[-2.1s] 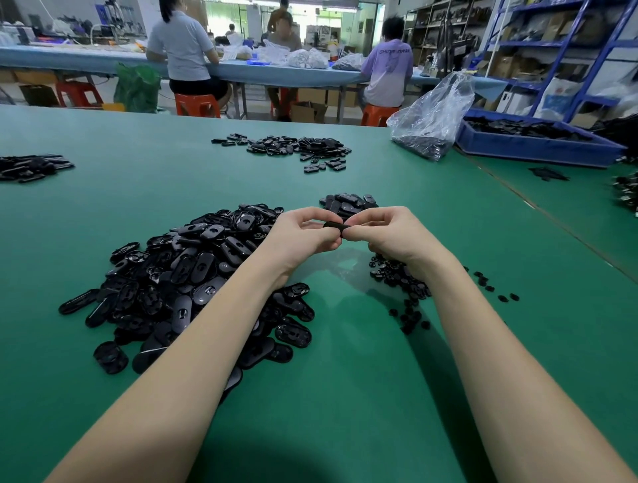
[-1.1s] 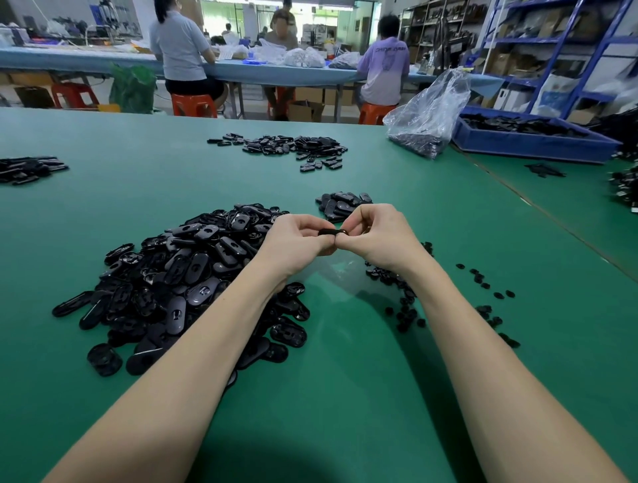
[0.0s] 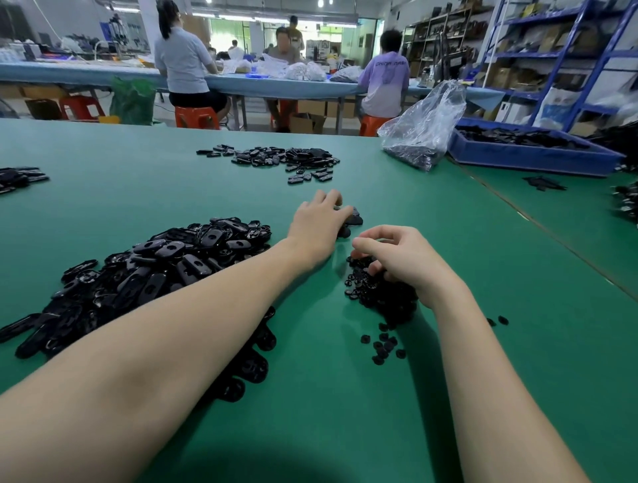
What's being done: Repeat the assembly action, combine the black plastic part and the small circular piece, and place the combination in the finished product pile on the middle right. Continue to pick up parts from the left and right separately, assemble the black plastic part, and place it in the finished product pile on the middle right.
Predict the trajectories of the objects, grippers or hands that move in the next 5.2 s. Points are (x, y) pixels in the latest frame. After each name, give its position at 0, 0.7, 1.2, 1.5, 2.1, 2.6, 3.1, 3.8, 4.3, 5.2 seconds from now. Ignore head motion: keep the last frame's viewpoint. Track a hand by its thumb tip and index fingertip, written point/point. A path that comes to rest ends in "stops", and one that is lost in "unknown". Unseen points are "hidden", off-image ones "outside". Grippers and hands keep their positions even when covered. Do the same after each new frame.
black oval plastic part: hidden hidden hidden hidden (272, 260) (275, 255) (322, 244) (319, 246) (323, 243) (323, 242)
left hand: (331, 228)/(346, 210) (339, 225)/(341, 211) (317, 257)/(317, 247) (265, 248)/(263, 235) (265, 252)/(261, 246) (269, 242)/(265, 242) (318, 236)/(316, 241) (315, 253)/(319, 234) (330, 252)/(319, 236) (320, 244)/(316, 236)
right hand: (354, 239)/(355, 244) (350, 242)/(350, 246) (335, 255)/(336, 259) (323, 262)/(324, 268) (318, 267)/(320, 272) (323, 262)/(324, 267) (345, 290)/(344, 285) (333, 250)/(334, 247) (331, 246)/(331, 245) (325, 246)/(333, 245)

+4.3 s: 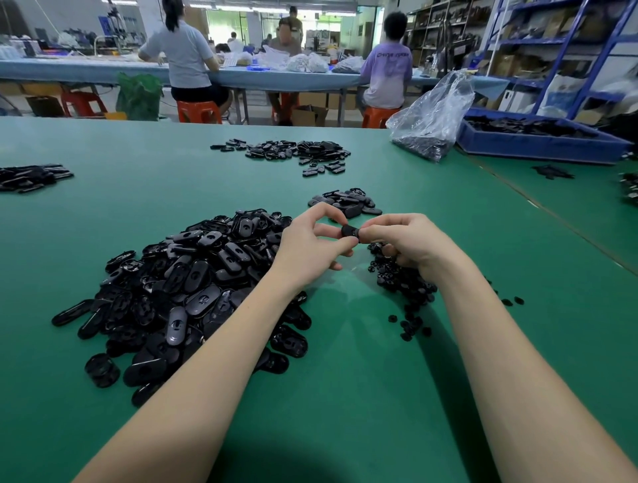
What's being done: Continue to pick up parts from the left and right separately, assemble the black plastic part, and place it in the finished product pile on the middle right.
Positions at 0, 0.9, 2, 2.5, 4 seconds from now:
black oval plastic part: (350, 231) (350, 230) (344, 230) (339, 209) hidden
left hand: (357, 239)/(346, 224) (347, 232)/(343, 224) (333, 233)/(329, 223) (293, 227)/(294, 218) (332, 217)/(337, 209)
right hand: (357, 234)/(358, 233) (352, 234)/(359, 232) (351, 233)/(355, 229) (341, 206)/(348, 207) (375, 268)/(366, 264)

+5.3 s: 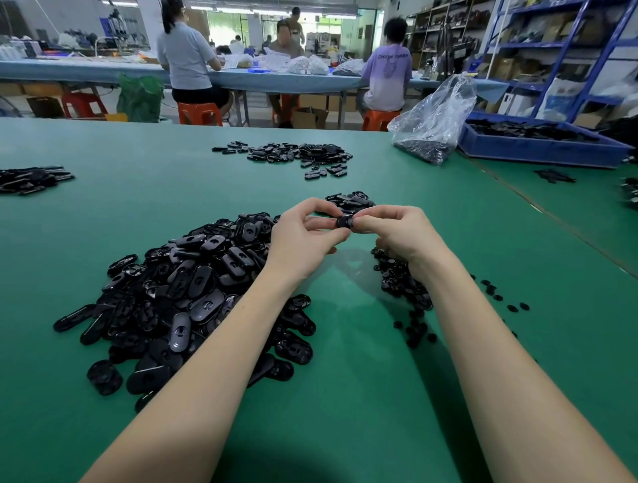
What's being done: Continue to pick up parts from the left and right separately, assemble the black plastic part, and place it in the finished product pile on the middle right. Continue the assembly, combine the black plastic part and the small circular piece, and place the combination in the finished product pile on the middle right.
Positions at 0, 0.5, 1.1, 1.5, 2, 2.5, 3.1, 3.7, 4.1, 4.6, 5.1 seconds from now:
black oval plastic part: (345, 221) (347, 220) (342, 227) (342, 233) (341, 236) (347, 241) hidden hidden hidden hidden hidden
black oval plastic part: hidden hidden hidden hidden hidden hidden hidden hidden hidden (338, 257) (345, 243)
left hand: (348, 233)/(342, 216) (349, 234)/(345, 216) (341, 235)/(340, 225) (344, 241)/(341, 232) (344, 241)/(340, 233) (345, 249)/(348, 239) (341, 208)/(345, 203) (318, 220)/(326, 214) (319, 259)/(319, 250) (330, 248)/(339, 242) (339, 243)/(341, 231)
right hand: (352, 221)/(353, 220) (352, 219)/(359, 218) (349, 232)/(355, 229) (349, 237)/(356, 236) (347, 240)/(357, 239) (355, 231)/(360, 233) (388, 222)/(387, 228) (376, 230)/(378, 237) (381, 235)/(380, 238) (375, 260)/(377, 260) (357, 235)/(357, 240)

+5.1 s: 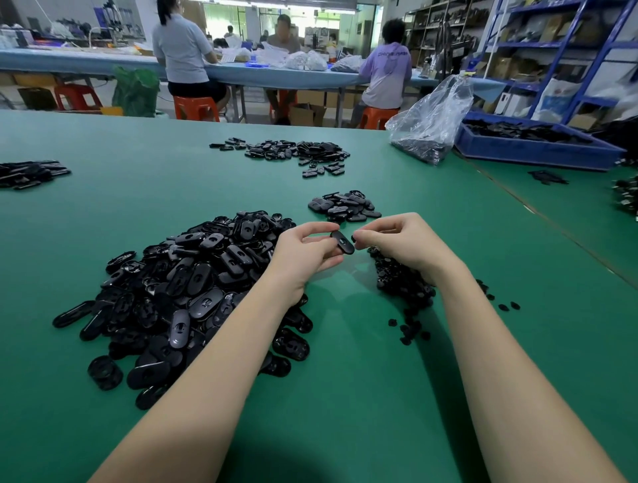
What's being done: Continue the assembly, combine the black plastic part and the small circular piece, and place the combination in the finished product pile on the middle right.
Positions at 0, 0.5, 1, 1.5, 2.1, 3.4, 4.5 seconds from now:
left hand: (336, 243)/(338, 231) (334, 246)/(337, 232) (339, 244)/(335, 221) (339, 240)/(335, 231) (338, 247)/(333, 238) (339, 252)/(338, 244) (340, 198)/(335, 196)
right hand: (354, 235)/(354, 239) (354, 224)/(351, 223) (345, 234)/(345, 232) (345, 233)/(345, 230) (342, 239)/(348, 237) (342, 246)/(350, 247) (391, 220)/(390, 225)

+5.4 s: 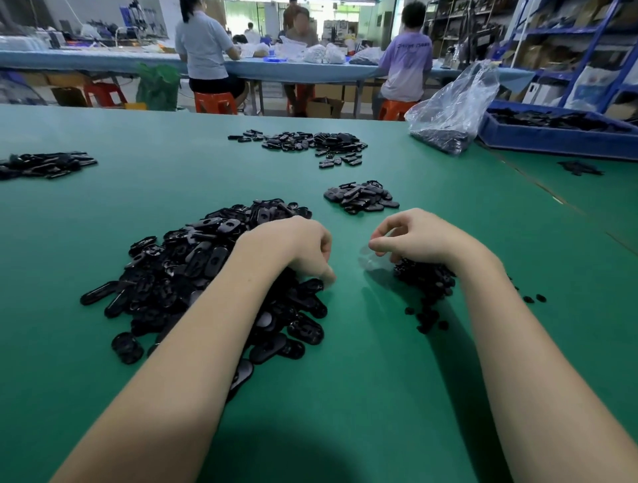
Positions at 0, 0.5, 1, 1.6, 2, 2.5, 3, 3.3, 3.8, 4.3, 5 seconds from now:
black oval plastic part: (311, 286) (333, 253) (355, 228) (360, 224) (348, 228) (359, 229) (360, 226) (362, 227) (364, 228) (357, 221) (351, 221)
left hand: (333, 280)/(320, 263) (344, 239)/(353, 226) (339, 237)/(350, 221) (357, 241)/(361, 219) (352, 231)/(351, 218) (356, 234)/(357, 218) (356, 231)/(357, 218) (356, 231)/(360, 218) (361, 229)/(361, 219) (350, 230)/(355, 212) (353, 231)/(350, 220)
right hand: (371, 243)/(372, 247) (387, 252)/(392, 256) (392, 267)/(389, 263) (364, 228)/(369, 221) (362, 235)/(366, 226) (363, 234)/(363, 227) (364, 232)/(370, 226) (369, 236)/(371, 226) (368, 233)/(371, 226) (356, 218)/(363, 223) (356, 225)/(363, 228)

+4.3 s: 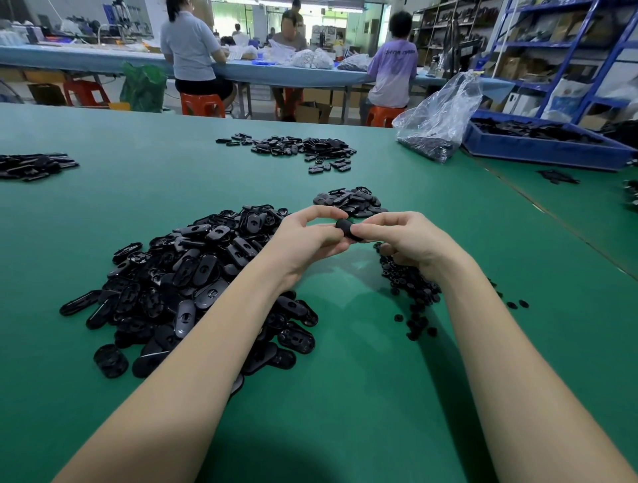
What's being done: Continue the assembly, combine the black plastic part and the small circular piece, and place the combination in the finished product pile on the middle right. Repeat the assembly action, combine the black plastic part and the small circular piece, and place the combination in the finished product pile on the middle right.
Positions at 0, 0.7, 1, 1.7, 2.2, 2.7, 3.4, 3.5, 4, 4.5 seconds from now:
black oval plastic part: (348, 229) (341, 228) (342, 231) (337, 228) (361, 207) (363, 196) hidden hidden hidden hidden
black oval plastic part: hidden hidden hidden hidden hidden hidden (294, 308) (294, 308) (311, 292) (328, 278)
black oval plastic part: hidden hidden hidden hidden hidden hidden (306, 314) (306, 314) (323, 296) (322, 301)
left hand: (340, 237)/(345, 220) (344, 238)/(341, 227) (344, 241)/(339, 230) (336, 236)/(330, 225) (343, 242)/(341, 244) (346, 255)/(344, 258) (334, 287)/(334, 281) (323, 306)/(324, 292) (322, 287)/(328, 288) (329, 263)/(344, 272)
right hand: (347, 226)/(353, 230) (346, 233)/(354, 235) (347, 236)/(356, 238) (341, 234)/(346, 222) (359, 204)/(360, 201) (361, 194)/(365, 190) (348, 252)/(349, 256) (350, 252)/(352, 256) (372, 250)/(375, 255) (385, 276)/(377, 268)

